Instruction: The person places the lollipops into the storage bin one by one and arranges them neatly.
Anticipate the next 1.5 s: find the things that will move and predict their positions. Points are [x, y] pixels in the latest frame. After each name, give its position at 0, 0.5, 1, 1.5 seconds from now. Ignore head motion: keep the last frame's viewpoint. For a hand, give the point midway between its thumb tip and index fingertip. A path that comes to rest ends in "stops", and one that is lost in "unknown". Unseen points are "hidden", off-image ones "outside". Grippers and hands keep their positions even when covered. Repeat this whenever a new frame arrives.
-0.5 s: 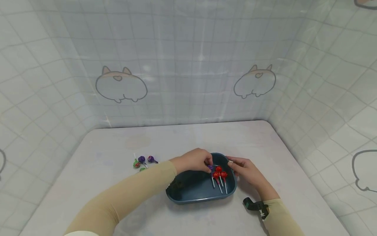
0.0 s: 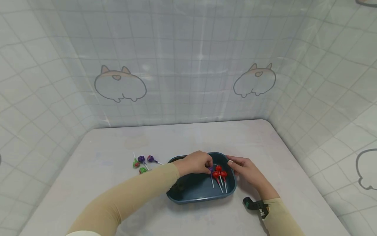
left hand: [207, 173] [207, 173] [204, 169] [190, 155]

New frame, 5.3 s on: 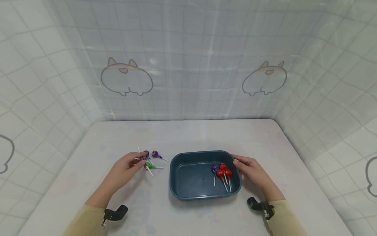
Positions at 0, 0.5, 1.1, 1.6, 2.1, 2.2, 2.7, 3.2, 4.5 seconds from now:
purple lollipop: [145, 163] [171, 156] [198, 158] [212, 159] [215, 170] [214, 170] [212, 176] stops
left hand: [140, 159] [168, 154] [195, 156] [207, 159] [210, 168] [209, 169] [207, 175] [207, 176] [203, 162]

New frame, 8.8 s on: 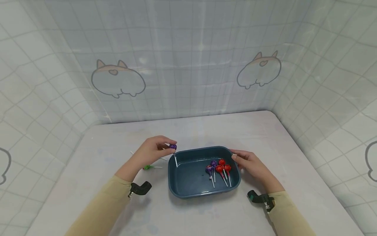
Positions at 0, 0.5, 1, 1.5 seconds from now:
purple lollipop: [173, 149] [187, 157] [196, 163] [199, 164]
left hand: [170, 149] [183, 156] [192, 163] [196, 164]

